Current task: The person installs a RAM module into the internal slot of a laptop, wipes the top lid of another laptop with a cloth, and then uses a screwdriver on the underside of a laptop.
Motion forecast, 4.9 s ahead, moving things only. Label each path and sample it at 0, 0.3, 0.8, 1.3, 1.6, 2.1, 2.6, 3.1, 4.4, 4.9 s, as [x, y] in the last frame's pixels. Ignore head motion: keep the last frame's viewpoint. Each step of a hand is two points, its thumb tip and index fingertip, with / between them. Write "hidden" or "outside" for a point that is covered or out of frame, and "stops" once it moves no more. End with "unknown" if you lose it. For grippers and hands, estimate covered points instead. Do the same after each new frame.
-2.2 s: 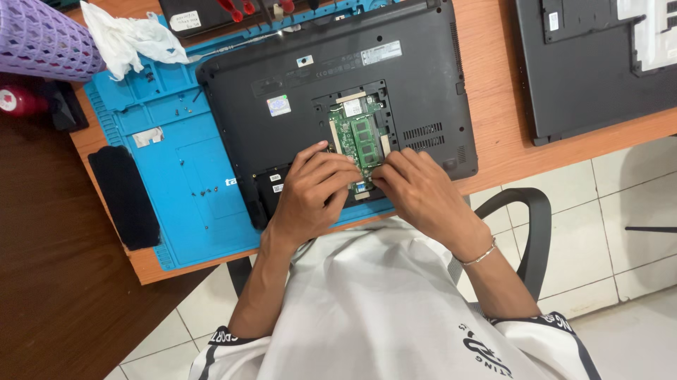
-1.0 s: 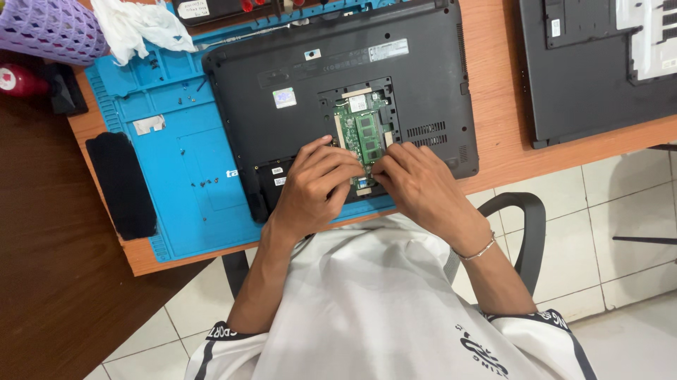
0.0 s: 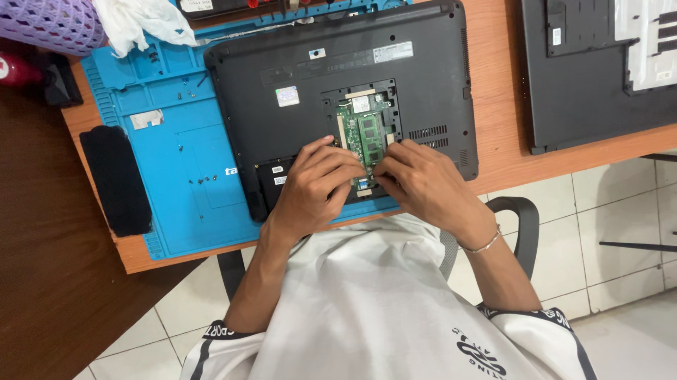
black laptop cover panel with silver foil: [630, 32] [630, 32] [630, 32] [630, 32] [630, 32] [630, 32] [630, 32] [630, 32] [576, 92] [580, 87]
left hand: [348, 177]/[360, 174] [347, 177]/[359, 175] [348, 177]/[358, 175] [345, 175]/[356, 171] [345, 174]/[356, 172] [338, 153]/[325, 111] [309, 138]/[271, 95] [403, 104]/[398, 111] [531, 94]/[523, 62] [516, 83]/[516, 54]
right hand: [383, 185]/[384, 175] [378, 183]/[381, 174] [376, 182]/[383, 175] [379, 186]/[379, 175] [379, 188]/[378, 178] [399, 160]/[420, 101] [436, 126]/[469, 68] [535, 117]/[529, 119] [672, 119]/[671, 97] outside

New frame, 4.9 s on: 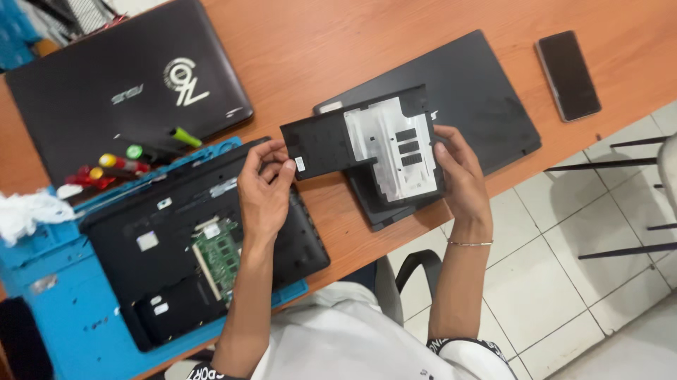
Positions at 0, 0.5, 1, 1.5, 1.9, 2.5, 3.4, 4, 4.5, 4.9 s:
black laptop cover panel with silver foil: [365, 144] [277, 179] [175, 220] [134, 236] [125, 236] [126, 237] [74, 253] [73, 257] [79, 251] [79, 247]
red toothbrush: outside outside outside outside outside outside [66, 316] [58, 334] [60, 330] [65, 320]
left hand: [292, 162]/[284, 143] [198, 210]/[183, 192] [83, 266]/[70, 252] outside outside outside [30, 319]/[14, 310] [30, 332]/[13, 322] [29, 332]/[14, 323] [29, 325]/[8, 316]
right hand: [436, 145]/[428, 133] [339, 158]/[321, 149] [215, 191]/[207, 181] [137, 206]/[140, 197] [120, 208]/[125, 197] [122, 210]/[124, 197] [67, 235]/[72, 226] [60, 245]/[70, 230] [72, 242]/[76, 235] [71, 236]/[81, 237]

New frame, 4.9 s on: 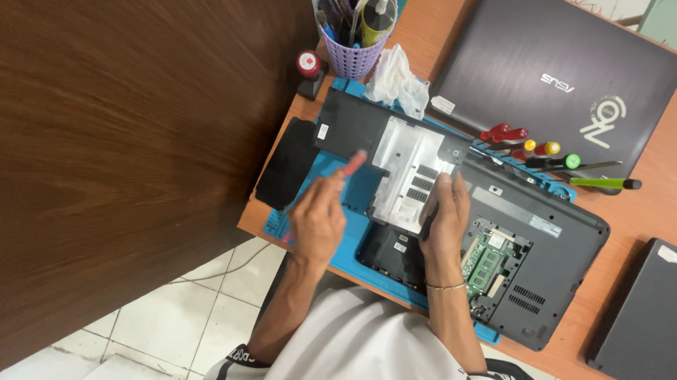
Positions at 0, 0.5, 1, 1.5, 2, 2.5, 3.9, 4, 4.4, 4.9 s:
black laptop cover panel with silver foil: [389, 153] [395, 157] [400, 164] [391, 174] [393, 175] [395, 185] [378, 182] stops
red toothbrush: [329, 191] [295, 176] [295, 171] [289, 164] [289, 159] [291, 167] [306, 163] stops
left hand: [335, 185]/[339, 169] [304, 170]/[304, 158] [301, 161]/[300, 147] [299, 158]/[303, 143] [300, 150]/[305, 135] [303, 160]/[314, 148] [321, 158]/[339, 147] stops
right hand: [444, 172]/[431, 170] [447, 179]/[437, 168] [451, 181]/[438, 173] [448, 184]/[438, 167] [449, 184]/[438, 170] [454, 186]/[440, 176] [437, 179]/[423, 169] stops

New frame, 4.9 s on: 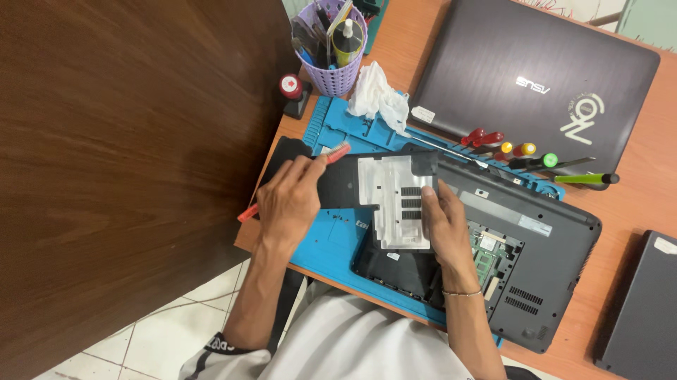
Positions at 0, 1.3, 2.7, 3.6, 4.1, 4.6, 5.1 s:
black laptop cover panel with silver foil: [370, 192] [373, 178] [344, 196] [337, 179] [357, 157] [359, 147] [368, 130]
red toothbrush: [299, 178] [297, 158] [343, 184] [357, 170] [373, 184] [379, 207] [378, 209]
left hand: [312, 175]/[326, 159] [300, 158]/[304, 141] [342, 187]/[354, 175] [356, 177]/[357, 176] [371, 193]/[374, 186] [383, 206]/[385, 202] [379, 212]/[378, 210]
right hand: [426, 187]/[412, 181] [429, 188]/[423, 170] [380, 190]/[367, 167] [383, 183]/[374, 153] [430, 162]/[398, 138] [434, 151]/[399, 146] [445, 137]/[404, 128]

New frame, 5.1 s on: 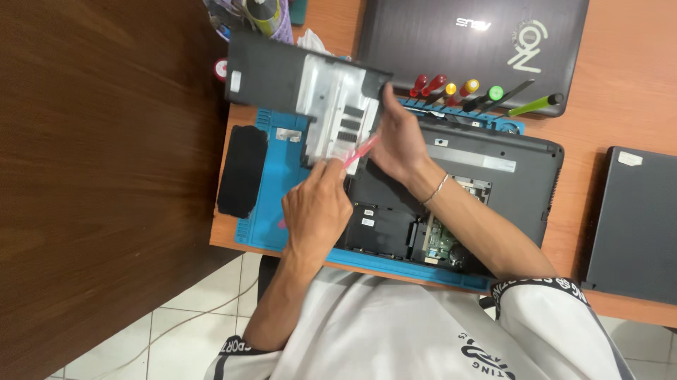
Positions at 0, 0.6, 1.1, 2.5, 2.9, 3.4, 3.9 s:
black laptop cover panel with silver foil: [312, 95] [292, 112] [293, 111] [306, 119] [305, 125] [310, 121] [312, 125]
red toothbrush: [337, 172] [313, 203] [291, 219] [289, 225] [294, 223] [302, 237] [274, 225]
left hand: [339, 175]/[338, 173] [317, 206]/[315, 206] [299, 218]/[298, 218] [293, 226]/[294, 222] [298, 224]/[298, 220] [309, 238]/[309, 234] [278, 227]/[279, 223]
right hand: [388, 85]/[348, 86] [367, 103]/[332, 100] [362, 104]/[334, 97] [368, 128]/[351, 131] [353, 140]/[346, 132] [359, 138]/[352, 125] [360, 140]/[352, 127]

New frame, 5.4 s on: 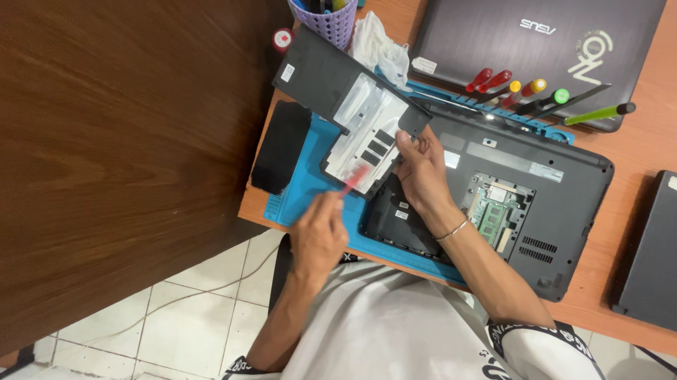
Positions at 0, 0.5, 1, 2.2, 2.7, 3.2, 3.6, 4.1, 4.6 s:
red toothbrush: [336, 201] [344, 205] [316, 210] [337, 221] [326, 205] [315, 202] [309, 188] [333, 168] [340, 162]
left hand: [335, 200]/[336, 195] [342, 205]/[342, 201] [325, 215]/[328, 213] [342, 220]/[342, 217] [326, 210]/[328, 203] [313, 201]/[312, 195] [317, 191]/[314, 185] [333, 172]/[345, 170] [341, 167]/[354, 161]
right hand: [398, 132]/[396, 118] [399, 131]/[397, 121] [401, 132]/[398, 118] [399, 132]/[399, 117] [401, 134]/[398, 121] [399, 134]/[395, 115] [399, 134]/[394, 114] [411, 123]/[399, 110] [413, 126]/[398, 116]

